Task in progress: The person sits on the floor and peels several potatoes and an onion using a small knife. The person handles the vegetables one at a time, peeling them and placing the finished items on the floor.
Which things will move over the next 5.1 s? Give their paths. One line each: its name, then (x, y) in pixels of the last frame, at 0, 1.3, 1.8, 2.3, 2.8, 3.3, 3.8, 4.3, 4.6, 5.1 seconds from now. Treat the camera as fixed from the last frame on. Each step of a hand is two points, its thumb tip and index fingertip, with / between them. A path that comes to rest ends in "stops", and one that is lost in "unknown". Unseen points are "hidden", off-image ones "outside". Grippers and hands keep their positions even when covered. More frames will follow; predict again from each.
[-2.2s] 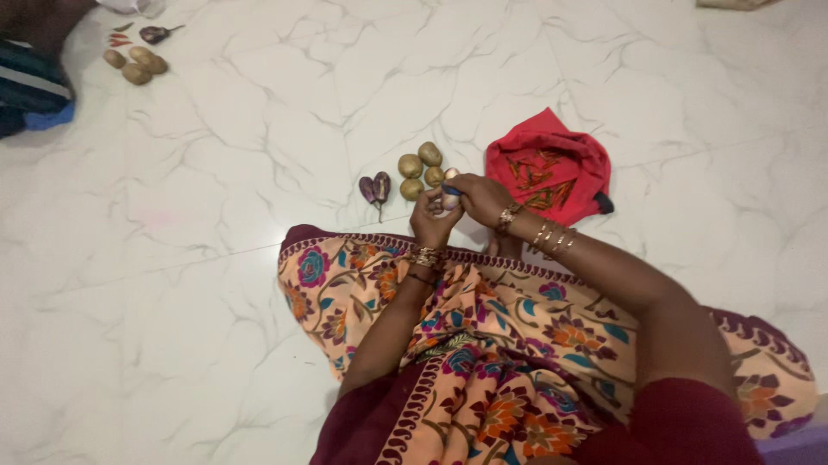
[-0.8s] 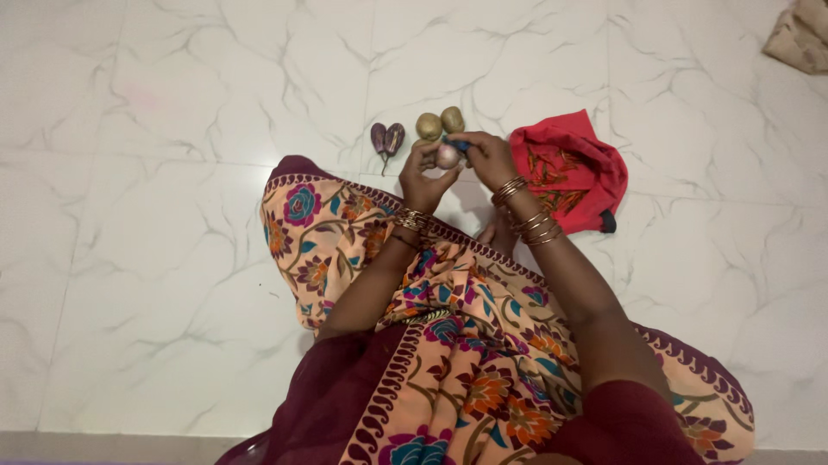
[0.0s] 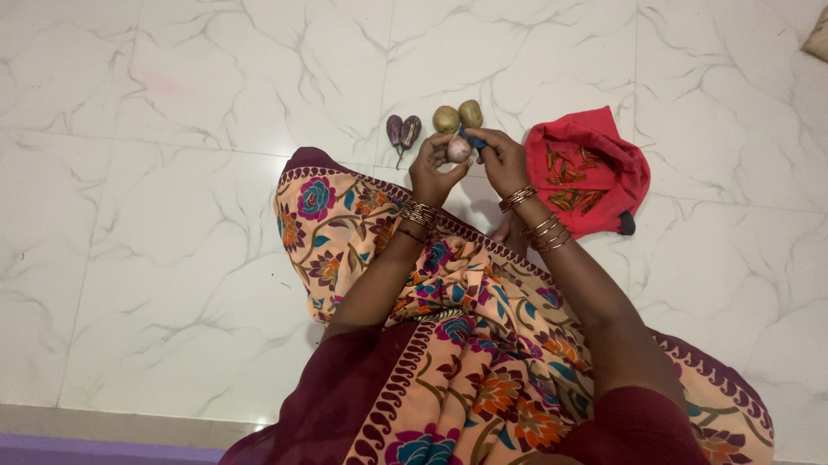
pale pink onion: (458, 150) (456, 151) (454, 158) (452, 164) (459, 166) (444, 166) (447, 168) stops
small blue cloth: (474, 141) (473, 148) (450, 146) (454, 143) (468, 157) (452, 146) (454, 147) (459, 158) (442, 150) (457, 151)
left hand: (469, 161)/(449, 135) (466, 165)/(447, 140) (464, 163)/(444, 144) (468, 168)/(449, 152) (469, 177)/(452, 156) (453, 172)/(440, 154) (457, 174)/(445, 156) (461, 179)/(448, 160) (447, 169)/(433, 155) (462, 178)/(448, 158)
right hand: (482, 146)/(468, 128) (479, 150)/(465, 132) (463, 162)/(448, 146) (465, 164)/(451, 146) (475, 163)/(461, 148) (462, 166)/(449, 147) (464, 167)/(452, 143) (467, 166)/(454, 146) (452, 177)/(439, 155) (470, 161)/(455, 143)

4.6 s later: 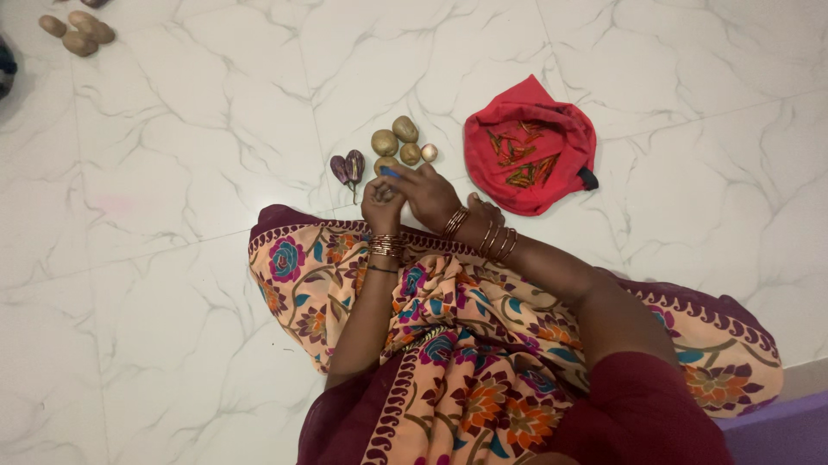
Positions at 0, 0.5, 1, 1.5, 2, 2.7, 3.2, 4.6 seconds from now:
pale pink onion: (410, 182) (409, 181) (396, 172) (400, 173) (402, 168) (401, 173) (398, 176) (433, 174)
small blue cloth: (389, 172) (405, 167) (393, 164) (392, 162) (410, 160) (421, 158) (428, 158) (457, 167)
left hand: (405, 185)/(389, 175) (420, 189)/(402, 175) (408, 177)/(390, 166) (413, 176)/(394, 164) (414, 177)/(391, 162) (413, 179)/(393, 165) (410, 181)/(391, 174) (429, 184)/(419, 162)
right hand: (409, 193)/(388, 178) (420, 172)/(400, 161) (413, 177)/(389, 162) (415, 174)/(390, 162) (421, 165)/(401, 147) (416, 169)/(399, 151) (440, 148)/(426, 145) (465, 162)/(456, 151)

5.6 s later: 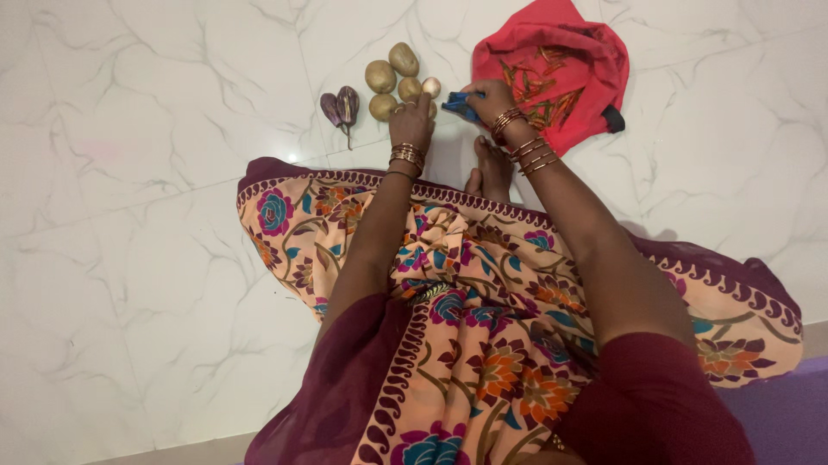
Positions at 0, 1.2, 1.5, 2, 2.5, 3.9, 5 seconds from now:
small blue cloth: (461, 105) (444, 101) (444, 99) (437, 102) (435, 94) (415, 91) (537, 75)
left hand: (432, 118)/(426, 99) (430, 99)/(432, 100) (424, 93)/(429, 96) (431, 99)/(429, 90) (430, 95)/(429, 81) (422, 90)/(430, 87) (438, 198)/(425, 197)
right hand: (466, 96)/(460, 91) (444, 89)/(442, 90) (449, 86)/(448, 74) (453, 95)/(446, 74) (444, 89)/(452, 88) (426, 125)/(419, 94) (542, 44)/(524, 41)

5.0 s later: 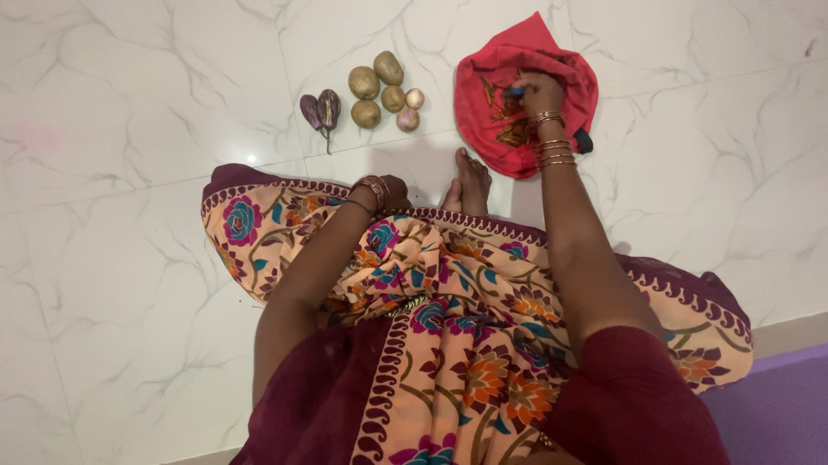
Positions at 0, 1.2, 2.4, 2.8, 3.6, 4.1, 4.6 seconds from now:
small blue cloth: (515, 93) (389, 138) (377, 129) (397, 99) (369, 120) (396, 92) (389, 95)
orange-red chili pepper: hidden (373, 126) (384, 100) (383, 106) (371, 99) (392, 103) (385, 105)
left hand: (409, 206)/(396, 204) (359, 117)/(381, 130) (377, 115)/(381, 110) (379, 117)/(383, 115) (371, 108)/(374, 105) (390, 110)/(393, 105) (385, 103)/(384, 96)
right hand: (521, 64)/(504, 60) (397, 133)/(375, 133) (387, 138)/(376, 118) (401, 104)/(394, 86) (385, 132)/(372, 120) (411, 102)/(401, 85) (402, 96)/(392, 82)

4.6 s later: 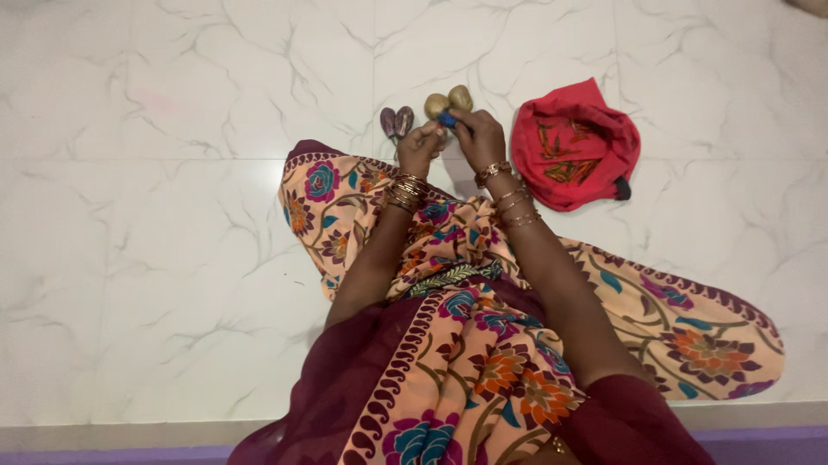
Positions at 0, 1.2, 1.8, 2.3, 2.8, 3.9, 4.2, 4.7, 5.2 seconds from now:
small blue cloth: (446, 120) (419, 139) (422, 135) (451, 125) (445, 123) (421, 135) (449, 124) (435, 126) (418, 140)
orange-red chili pepper: (440, 130) (413, 121) (423, 122) (440, 135) (432, 131) (426, 123) (431, 130) stops
left hand: (440, 129)/(440, 123) (407, 122)/(417, 121) (421, 124)/(426, 122) (440, 137)/(440, 132) (433, 135)/(431, 131) (416, 129)/(418, 128) (426, 130)/(427, 135) (419, 130)/(424, 137) (410, 130)/(415, 136)
right hand: (457, 123)/(451, 110) (422, 143)/(419, 132) (424, 141)/(423, 128) (450, 128)/(450, 114) (446, 127)/(447, 116) (422, 141)/(422, 129) (445, 127)/(449, 118) (437, 132)/(437, 123) (419, 143)/(418, 133)

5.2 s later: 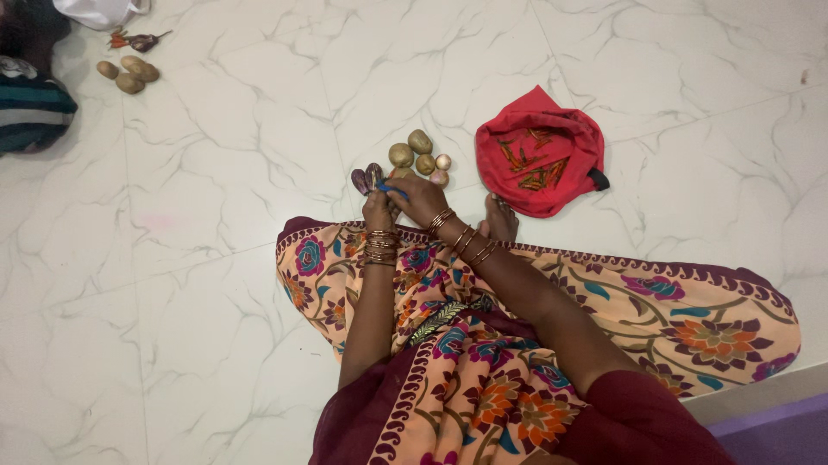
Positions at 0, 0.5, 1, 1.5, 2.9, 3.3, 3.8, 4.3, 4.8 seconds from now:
small blue cloth: (389, 190) (393, 183) (410, 169) (406, 172) (406, 174) (394, 183) (390, 185) (387, 190) (396, 178)
right hand: (391, 192)/(388, 184) (394, 188)/(392, 181) (408, 173)/(407, 164) (405, 175)/(404, 167) (404, 182)/(401, 166) (400, 187)/(394, 176) (395, 188)/(389, 176) (394, 194)/(388, 184) (401, 181)/(393, 170)

